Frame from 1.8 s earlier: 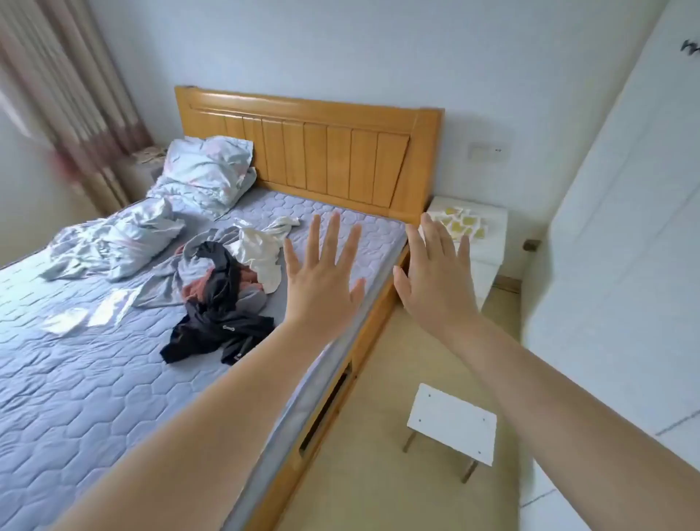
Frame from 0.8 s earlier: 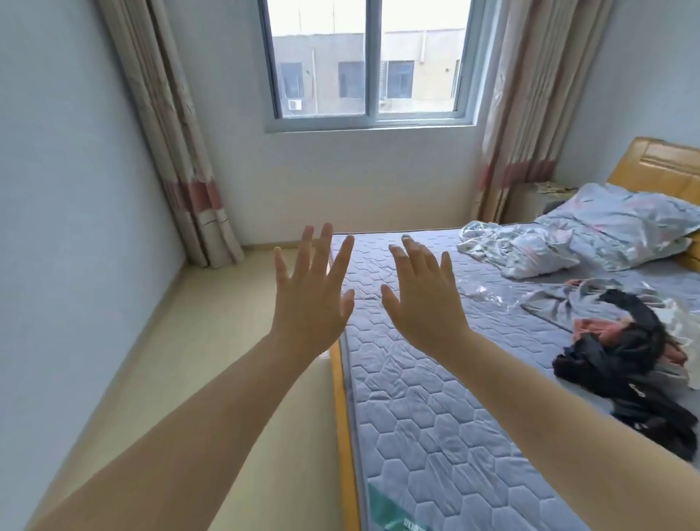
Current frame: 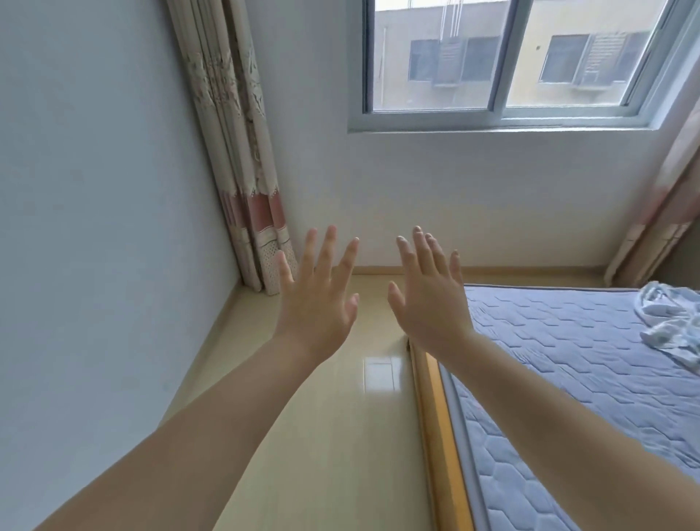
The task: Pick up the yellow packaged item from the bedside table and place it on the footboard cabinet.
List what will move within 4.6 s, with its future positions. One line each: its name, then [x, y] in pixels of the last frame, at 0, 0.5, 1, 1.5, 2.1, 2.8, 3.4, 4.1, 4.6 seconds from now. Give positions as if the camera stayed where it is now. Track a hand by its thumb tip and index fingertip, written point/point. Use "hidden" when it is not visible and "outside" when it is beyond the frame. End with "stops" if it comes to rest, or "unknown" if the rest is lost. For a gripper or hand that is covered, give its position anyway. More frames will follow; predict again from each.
left hand: [353, 296]/[351, 240] [349, 161]/[350, 132] [403, 123]/[405, 100] [455, 114]/[460, 97] [566, 127]/[582, 110] [699, 133]/outside outside outside outside
right hand: [391, 283]/[402, 238] [370, 160]/[381, 134] [416, 128]/[426, 110] [467, 119]/[479, 105] [580, 126]/[597, 113] outside outside outside outside

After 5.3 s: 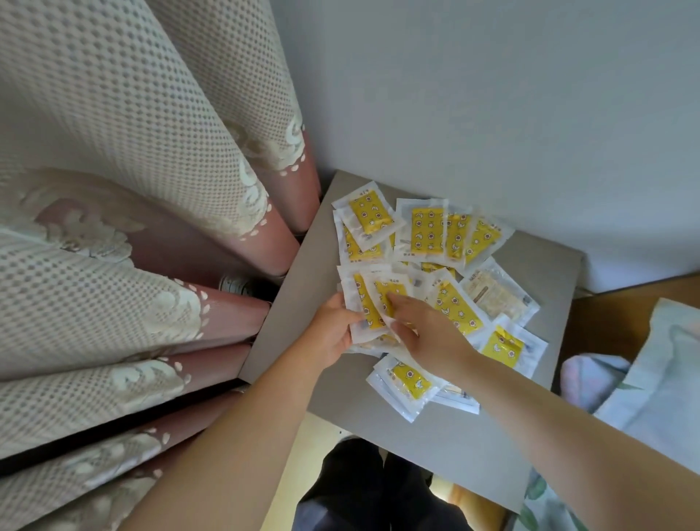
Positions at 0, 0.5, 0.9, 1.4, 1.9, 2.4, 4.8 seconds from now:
stack of yellow packets: [377, 301] [401, 318] [383, 319] [329, 307] [333, 314] [344, 336] [380, 421]
stack of yellow packets: [456, 307] [456, 307] [456, 307] [387, 295] [383, 293] [398, 312] [454, 406]
left hand: [365, 318]/[370, 294] [378, 309]/[384, 302] [381, 327]/[379, 306] [331, 318]/[333, 295] [337, 319]/[339, 300] [345, 337]/[349, 319] [387, 448]/[385, 414]
right hand: [392, 320]/[385, 314] [416, 321]/[417, 300] [407, 321]/[417, 336] [387, 291]/[416, 269] [407, 280]/[413, 279] [438, 297]/[437, 305] [473, 454]/[490, 425]

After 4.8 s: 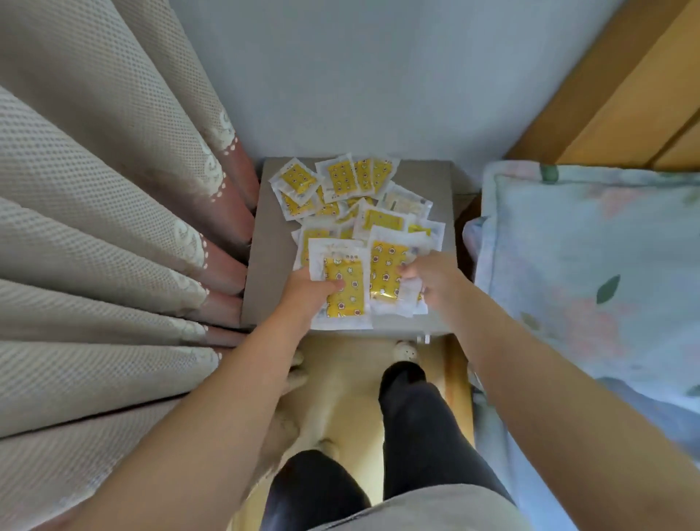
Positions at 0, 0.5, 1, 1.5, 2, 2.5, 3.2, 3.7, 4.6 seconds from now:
stack of yellow packets: [342, 285] [388, 495] outside outside hidden hidden hidden hidden hidden
stack of yellow packets: [390, 270] [441, 519] outside hidden hidden hidden hidden hidden hidden
left hand: [346, 283]/[339, 267] [394, 503]/[397, 480] outside outside unknown
right hand: [395, 268]/[406, 259] [425, 500]/[426, 480] outside outside unknown

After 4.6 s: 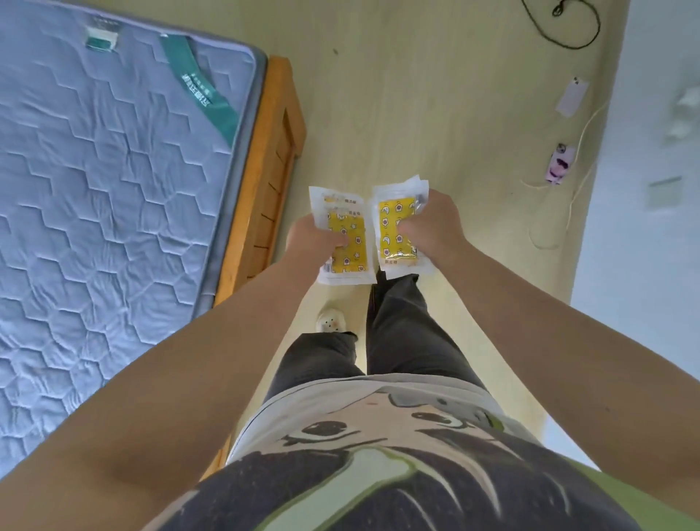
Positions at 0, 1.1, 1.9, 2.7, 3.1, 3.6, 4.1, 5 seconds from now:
stack of yellow packets: [345, 239] outside outside outside outside outside outside outside
stack of yellow packets: [399, 229] outside outside outside outside outside outside outside
left hand: [349, 240]/[340, 226] outside outside outside outside outside outside outside
right hand: [408, 227]/[405, 216] outside outside outside outside outside outside outside

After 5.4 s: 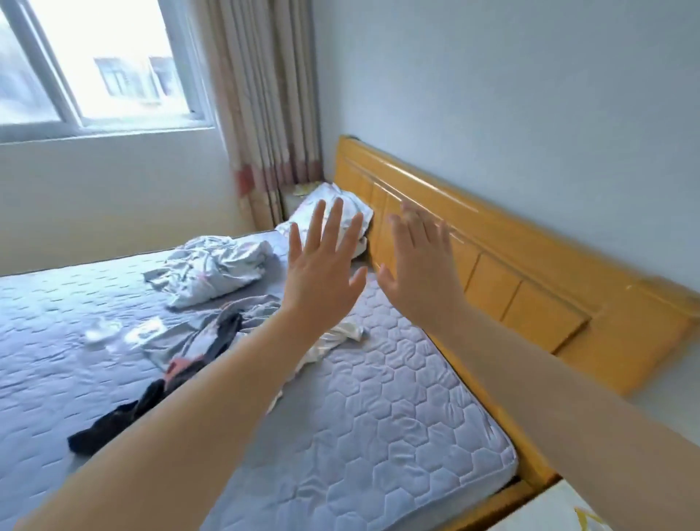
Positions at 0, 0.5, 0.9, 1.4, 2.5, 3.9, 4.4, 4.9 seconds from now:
left hand: [362, 265]/[353, 212] outside outside unknown
right hand: [386, 272]/[394, 222] [2, 231]/outside outside outside unknown

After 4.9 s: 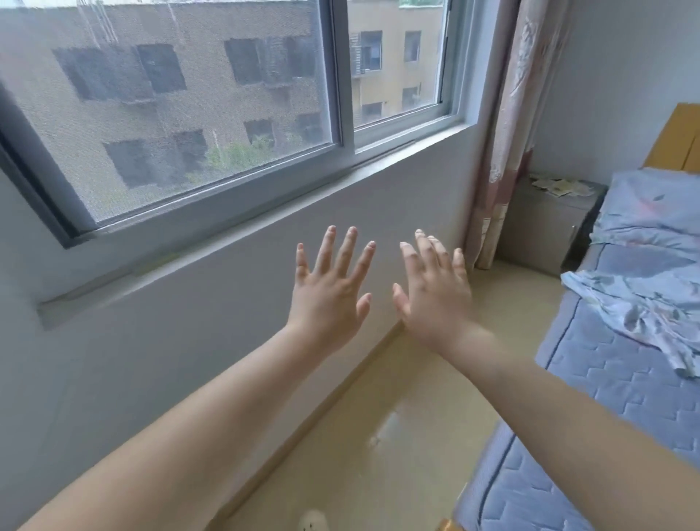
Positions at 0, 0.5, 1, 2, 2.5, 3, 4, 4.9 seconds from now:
yellow packet with white edges: hidden hidden hidden hidden [567, 158] [542, 186] [536, 187] [535, 187]
left hand: [372, 287]/[371, 233] [419, 172]/[423, 140] [524, 134]/[530, 110] [582, 128]/[586, 115] [568, 157]/[564, 152] [545, 185]/[533, 184] [535, 185]/[534, 185] [535, 186]/[535, 186]
right hand: [395, 288]/[406, 246] [437, 176]/[452, 154] [539, 146]/[552, 130] [595, 127]/[604, 119] [585, 158]/[589, 156] [570, 184]/[574, 184] [562, 183]/[558, 186] [560, 186]/[556, 185]

